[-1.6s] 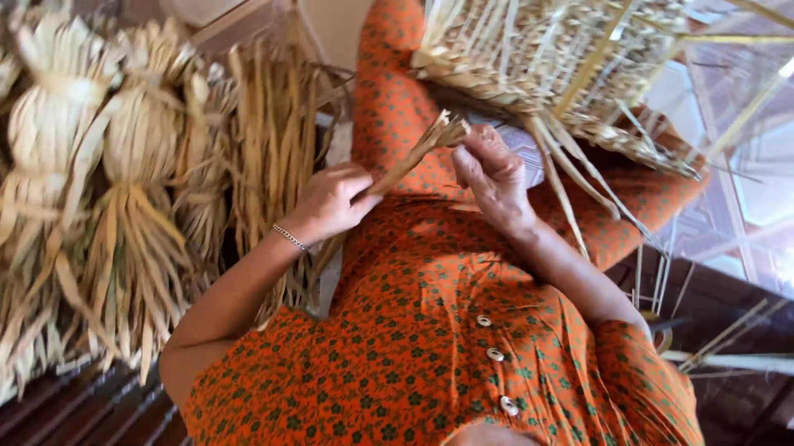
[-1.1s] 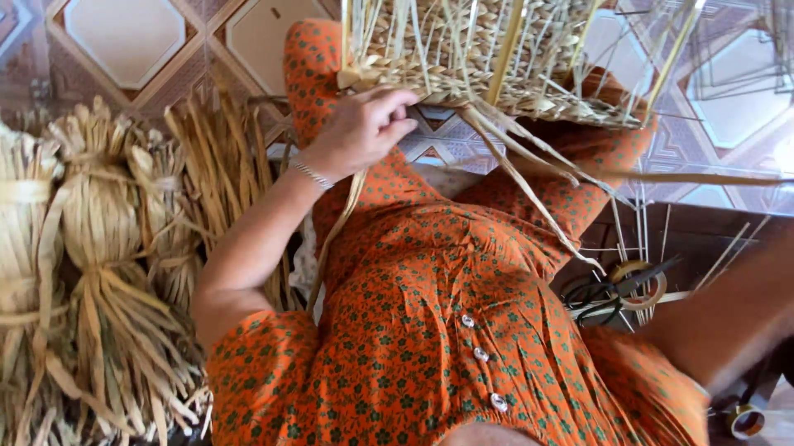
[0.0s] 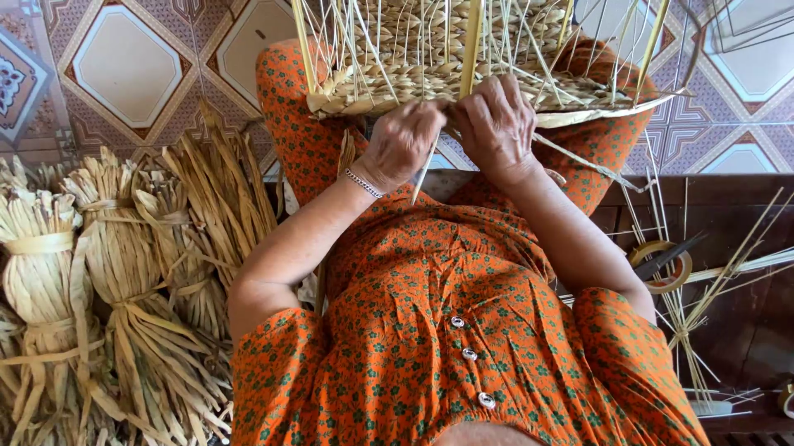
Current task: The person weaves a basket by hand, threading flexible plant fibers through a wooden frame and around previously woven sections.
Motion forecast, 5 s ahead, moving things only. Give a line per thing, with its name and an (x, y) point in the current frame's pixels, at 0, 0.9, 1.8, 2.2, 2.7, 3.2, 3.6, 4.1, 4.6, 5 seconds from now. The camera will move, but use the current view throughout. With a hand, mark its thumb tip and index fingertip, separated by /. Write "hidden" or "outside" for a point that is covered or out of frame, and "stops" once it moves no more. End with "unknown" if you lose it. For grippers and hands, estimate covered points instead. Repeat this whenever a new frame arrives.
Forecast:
long dried fiber strand: (589, 115) (677, 76) (517, 115) (502, 111) (494, 131) (527, 151) (520, 168) (524, 152) (709, 177) hidden
left hand: (437, 111)/(435, 120) (471, 111)/(473, 101) (459, 89)/(462, 92) (445, 96)/(457, 76) (441, 88)/(446, 99) (463, 84)/(478, 79) (498, 84)/(492, 95) (469, 110)/(491, 91) (505, 130)/(489, 110) (479, 116)/(490, 108)
right hand: (455, 104)/(464, 101) (520, 98)/(523, 97) (491, 47)/(485, 39) (532, 79)/(526, 58) (523, 133)/(512, 136) (677, 153)/(631, 131) (514, 192)/(553, 154) (546, 182)/(546, 159) (588, 135)/(591, 143) (516, 125)/(536, 127)

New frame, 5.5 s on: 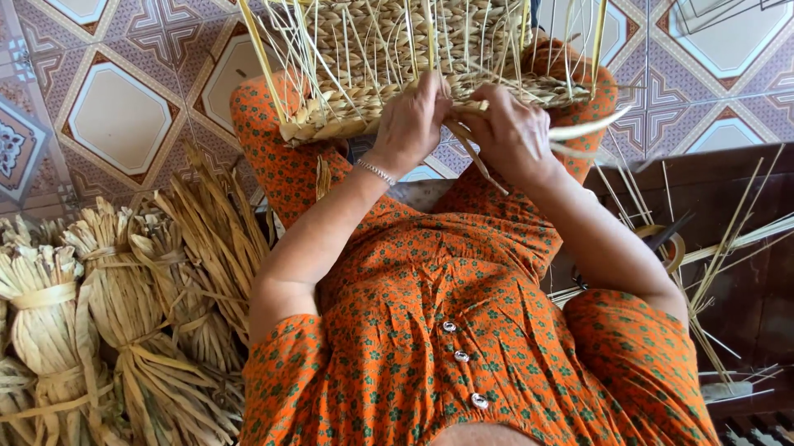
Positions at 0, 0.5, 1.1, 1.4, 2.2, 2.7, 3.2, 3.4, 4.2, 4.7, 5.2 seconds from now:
partly woven basket with yellow frame: (424, 62) (423, 60) (421, 63) (423, 64) (417, 64) (416, 67) (412, 65) (415, 69) (407, 78) (433, 63) (421, 67)
long dried fiber strand: hidden hidden hidden hidden hidden hidden hidden hidden (368, 193) (588, 173) (632, 87)
left hand: (440, 93)/(440, 82) (460, 91)/(472, 76) (469, 97)/(467, 103) (458, 117)/(475, 101) (468, 122)/(471, 102) (474, 81)/(475, 74) (467, 85)/(469, 78) (471, 83)/(472, 65) (370, 195)/(360, 190) (459, 124)/(459, 108) (462, 112)/(460, 109)
right hand: (469, 111)/(482, 99) (478, 155)/(492, 137) (500, 131)/(503, 79) (509, 129)/(513, 103) (484, 102)/(509, 96) (504, 136)/(506, 136) (565, 118)/(570, 107) (488, 141)/(469, 111) (457, 161)/(451, 148) (629, 150)/(628, 138) (622, 115)/(627, 103)

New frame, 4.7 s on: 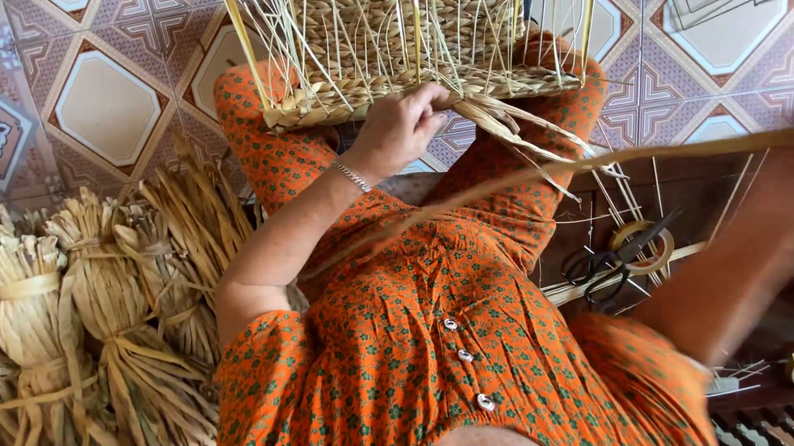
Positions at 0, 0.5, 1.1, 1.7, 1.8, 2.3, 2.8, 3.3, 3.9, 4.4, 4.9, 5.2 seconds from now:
partly woven basket with yellow frame: (416, 56) (404, 59) (405, 59) (399, 56) (401, 55) (406, 50) (404, 47) (403, 50) stops
long dried fiber strand: (571, 166) (612, 79) (577, 126) (544, 107) (540, 113) (616, 124) (641, 77) hidden hidden hidden hidden hidden
left hand: (444, 117)/(444, 101) (446, 105)/(445, 102) (447, 108)/(448, 106) (449, 71)/(457, 60) (454, 80)/(462, 70) (467, 76)/(464, 85) (464, 119)/(482, 85) (474, 97)/(474, 90) (482, 73)/(484, 63) (473, 74)/(520, 31) (481, 81)/(480, 83) (502, 84)/(493, 84)
right hand: (610, 142)/(610, 130) (604, 107)/(608, 96) (459, 96)/(485, 99) (488, 135)/(498, 122) (499, 141)/(503, 126) (511, 132)/(496, 94) (532, 89)/(525, 90) (512, 97)/(527, 80) (514, 114)/(517, 120) (533, 75)/(543, 47) (530, 54)/(547, 37) (535, 94)/(565, 87)

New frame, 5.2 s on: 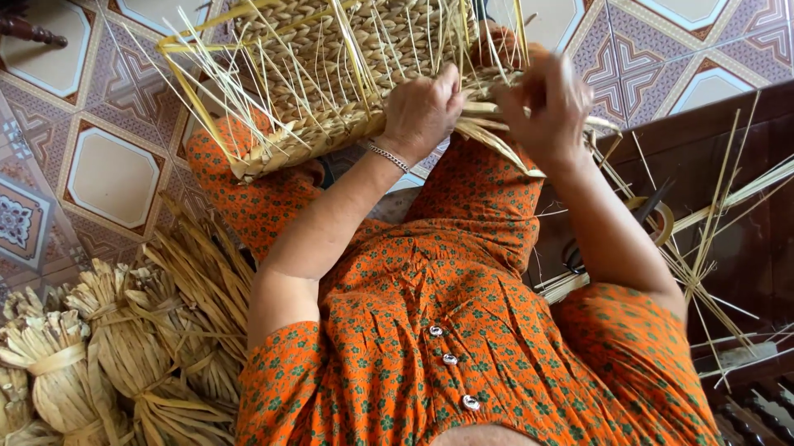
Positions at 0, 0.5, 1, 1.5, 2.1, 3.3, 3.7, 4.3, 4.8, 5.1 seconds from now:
left hand: (461, 87)/(452, 89) (437, 115)/(461, 89) (441, 114)/(454, 94) (462, 94)/(457, 74) (459, 92)/(456, 89) (457, 72)/(455, 70) (462, 74)/(440, 13) (455, 66)/(444, 95) (471, 77)/(469, 76) (450, 89)/(466, 77)
right hand: (491, 93)/(519, 82) (522, 126)/(524, 111) (474, 87)/(480, 79) (505, 47)/(510, 37) (509, 82)/(506, 78) (507, 95)/(523, 95) (503, 115)/(501, 105) (504, 140)/(508, 116) (505, 155)/(512, 138) (506, 120)/(513, 110)

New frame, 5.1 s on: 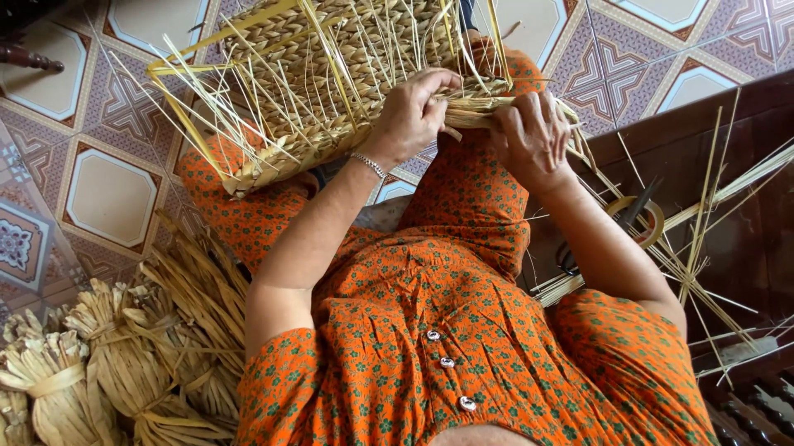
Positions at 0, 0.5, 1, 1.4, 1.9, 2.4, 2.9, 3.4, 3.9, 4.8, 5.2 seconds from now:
left hand: (439, 98)/(454, 86) (462, 140)/(473, 102) (459, 110)/(466, 89) (451, 113)/(450, 108) (461, 80)/(455, 75) (458, 71)/(457, 55) (469, 100)/(483, 83) (488, 99)/(491, 77) (473, 87)/(470, 85) (480, 76)/(491, 77) (496, 87)/(485, 88)
right hand: (494, 125)/(500, 116) (485, 132)/(477, 118) (508, 83)/(509, 77) (468, 86)/(495, 81) (508, 120)/(524, 114) (598, 95)/(617, 86) (538, 113)/(557, 113) (543, 67)/(558, 64) (491, 83)/(519, 78) (542, 120)/(539, 103) (535, 34)/(532, 33)

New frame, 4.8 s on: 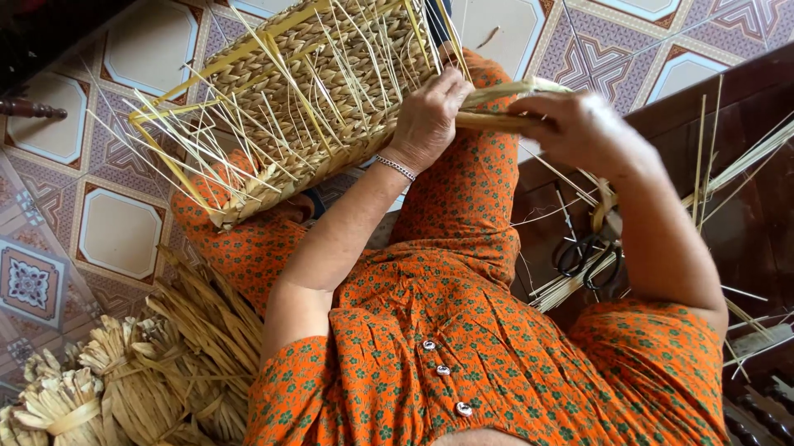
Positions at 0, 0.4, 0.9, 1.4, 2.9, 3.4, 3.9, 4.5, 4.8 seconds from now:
partly woven basket with yellow frame: (310, 111) (309, 107) (312, 103) (309, 105) (315, 105) (302, 97) (288, 74) (305, 98) (296, 105)
left hand: (458, 86)/(468, 86) (474, 95)/(464, 96) (456, 79)/(450, 79) (458, 79)/(455, 81) (469, 98)/(461, 107) (468, 65)/(458, 79) unknown
right hand: (520, 123)/(515, 107) (499, 44)/(496, 43) (483, 112)/(495, 112) (470, 63)/(459, 55) (528, 53)/(515, 60) (582, 63)/(555, 55) outside (429, 97)/(457, 45) (372, 150)/(364, 143)

